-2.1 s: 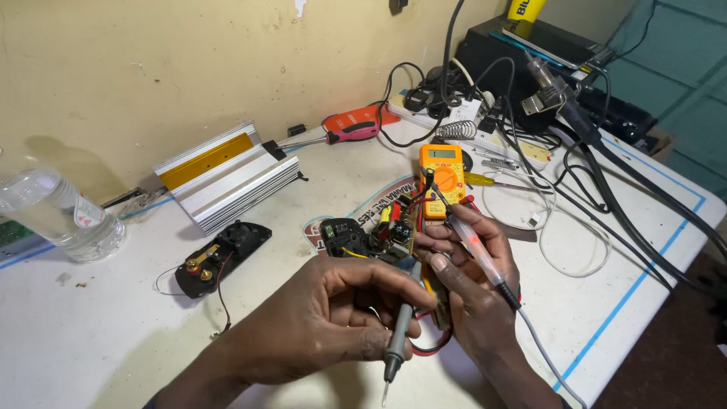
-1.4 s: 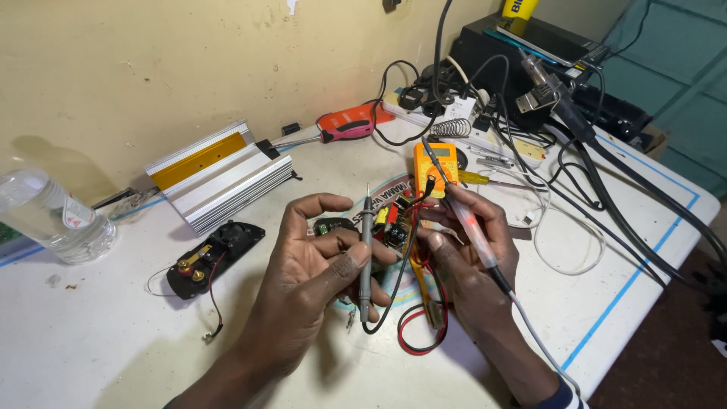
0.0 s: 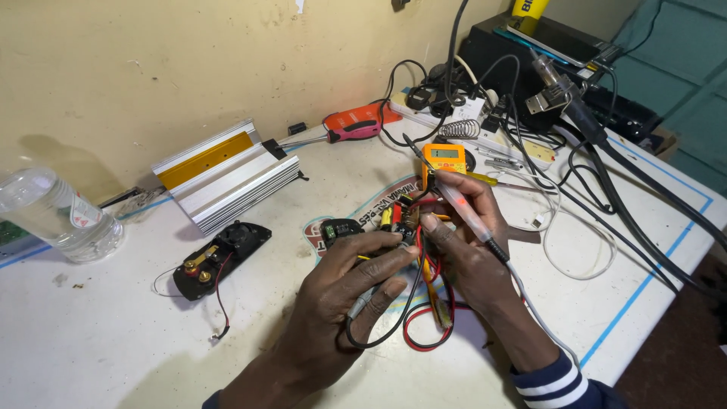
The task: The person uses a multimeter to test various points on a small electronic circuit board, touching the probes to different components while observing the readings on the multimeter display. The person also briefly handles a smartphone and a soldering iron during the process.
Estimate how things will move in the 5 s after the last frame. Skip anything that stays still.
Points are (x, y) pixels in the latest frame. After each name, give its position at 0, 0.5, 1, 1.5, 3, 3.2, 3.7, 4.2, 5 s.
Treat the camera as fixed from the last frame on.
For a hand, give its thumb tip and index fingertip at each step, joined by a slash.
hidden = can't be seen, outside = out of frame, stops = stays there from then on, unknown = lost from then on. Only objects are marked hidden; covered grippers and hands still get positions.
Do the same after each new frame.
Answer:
soldering iron with clear handle: (460, 204) (450, 206) (449, 207) (446, 206) (476, 295) (470, 290) (472, 287) (571, 216) (504, 144)
grey multimeter probe with black lead: (375, 286) (365, 269) (368, 275) (366, 281) (333, 276) (334, 276) (335, 274) (351, 287) (351, 294)
small circuit board with yellow transformer: (401, 223) (396, 224) (393, 222) (391, 219) (367, 231) (368, 227) (366, 230) (378, 226) (375, 219)
left hand: (395, 281)/(413, 249) (382, 272)/(389, 241) (386, 272)/(391, 243) (387, 273)/(397, 240) (356, 253)/(358, 220) (357, 255)/(358, 219) (354, 257)/(359, 224) (379, 268)/(378, 236) (384, 269)/(377, 236)
right hand: (427, 220)/(441, 179) (423, 235)/(429, 178) (410, 242)/(426, 179) (407, 242)/(426, 177) (473, 290)/(467, 275) (460, 281)/(453, 267) (466, 275)/(458, 261) (553, 202)/(558, 194) (479, 183)/(486, 179)

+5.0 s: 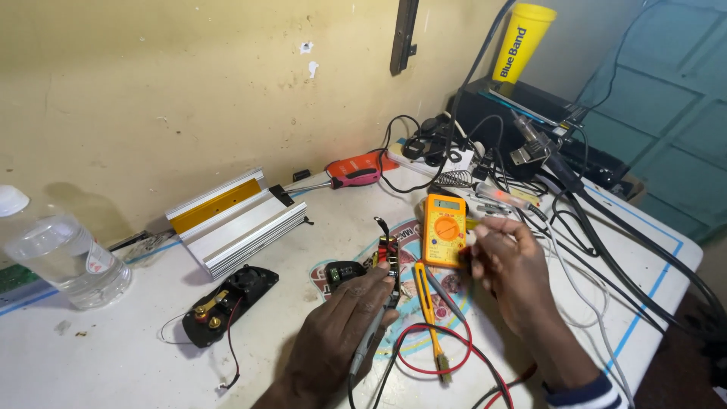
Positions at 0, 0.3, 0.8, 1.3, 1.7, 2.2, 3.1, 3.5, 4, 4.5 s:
grey multimeter probe with black lead: (367, 339) (373, 340) (331, 313) (366, 364) (359, 348) (329, 319) (374, 344) (318, 275) (298, 272) (332, 292)
small circuit board with yellow transformer: (389, 266) (393, 260) (371, 272) (389, 277) (386, 275) (415, 257) (421, 253) (404, 272) (382, 286) (375, 293)
black perforated socket panel: (344, 275) (344, 275) (345, 289) (333, 304) (334, 304) (387, 336) (359, 259) (369, 253) (349, 247) (332, 247)
left hand: (398, 313)/(392, 281) (402, 315)/(397, 278) (356, 294)/(363, 269) (399, 348)/(412, 316) (392, 337)/(414, 312) (368, 309)/(388, 302) (397, 326)/(395, 320) (332, 271)/(328, 277) (322, 261)/(335, 256) (360, 287)/(370, 277)
right hand: (478, 230)/(483, 226) (416, 308)/(411, 287) (403, 304)/(391, 301) (417, 232)/(375, 237) (442, 302)/(395, 233) (430, 283)/(438, 224) (416, 277)/(452, 229) (381, 315)/(413, 233) (379, 324)/(391, 277) (399, 332)/(403, 258)

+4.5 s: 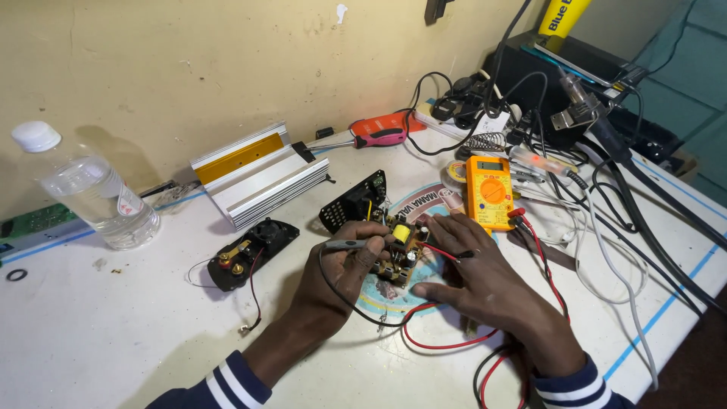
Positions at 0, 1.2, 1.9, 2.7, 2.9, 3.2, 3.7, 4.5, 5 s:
grey multimeter probe with black lead: (352, 244) (383, 257) (380, 252) (382, 253) (382, 252) (382, 252) (381, 252) (386, 253) (388, 253)
red multimeter probe: hidden (522, 232) (451, 265) (439, 271) (434, 276) stops
left hand: (381, 241)/(391, 234) (404, 265)/(404, 260) (403, 261)/(405, 261) (406, 259)/(409, 259) (403, 260)/(408, 260) (404, 259)/(407, 258) stops
right hand: (417, 291)/(425, 218) (524, 249)/(525, 220) (460, 275)/(452, 264) (426, 274)/(427, 267) (422, 275)/(431, 279) (418, 273)/(432, 276) (419, 273)/(431, 276) (418, 273)/(434, 273) (421, 274)/(438, 276)

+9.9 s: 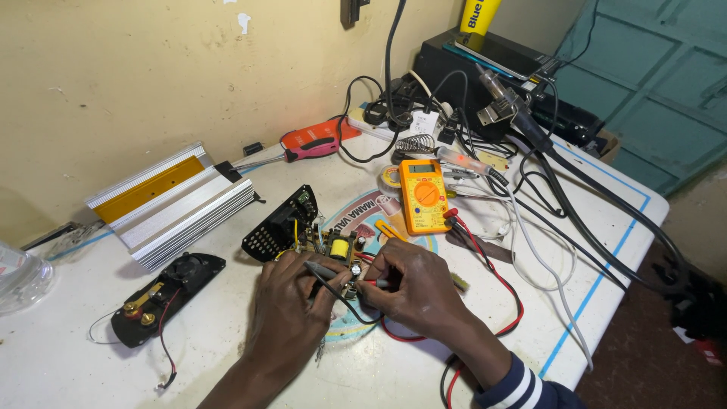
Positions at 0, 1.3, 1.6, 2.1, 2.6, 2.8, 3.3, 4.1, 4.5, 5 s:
red multimeter probe: (376, 283) (378, 283) (377, 283) (377, 283) (377, 284) (376, 284) (414, 240) (442, 191) stops
right hand: (365, 286)/(378, 286) (367, 287)/(379, 285) (367, 287)/(380, 287) (365, 286)/(380, 286) (367, 287)/(381, 285) (366, 287)/(380, 286) (388, 253)/(399, 250) (429, 196)/(424, 185) stops

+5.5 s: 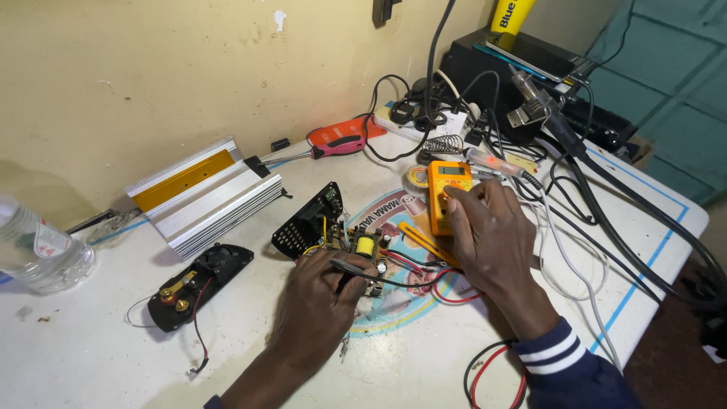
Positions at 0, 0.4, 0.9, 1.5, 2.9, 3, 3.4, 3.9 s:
red multimeter probe: (437, 238) (405, 283) (398, 285) (399, 282) stops
right hand: (455, 200)/(449, 191) (395, 282)/(404, 278) (387, 284)/(399, 281) (388, 284)/(405, 282) stops

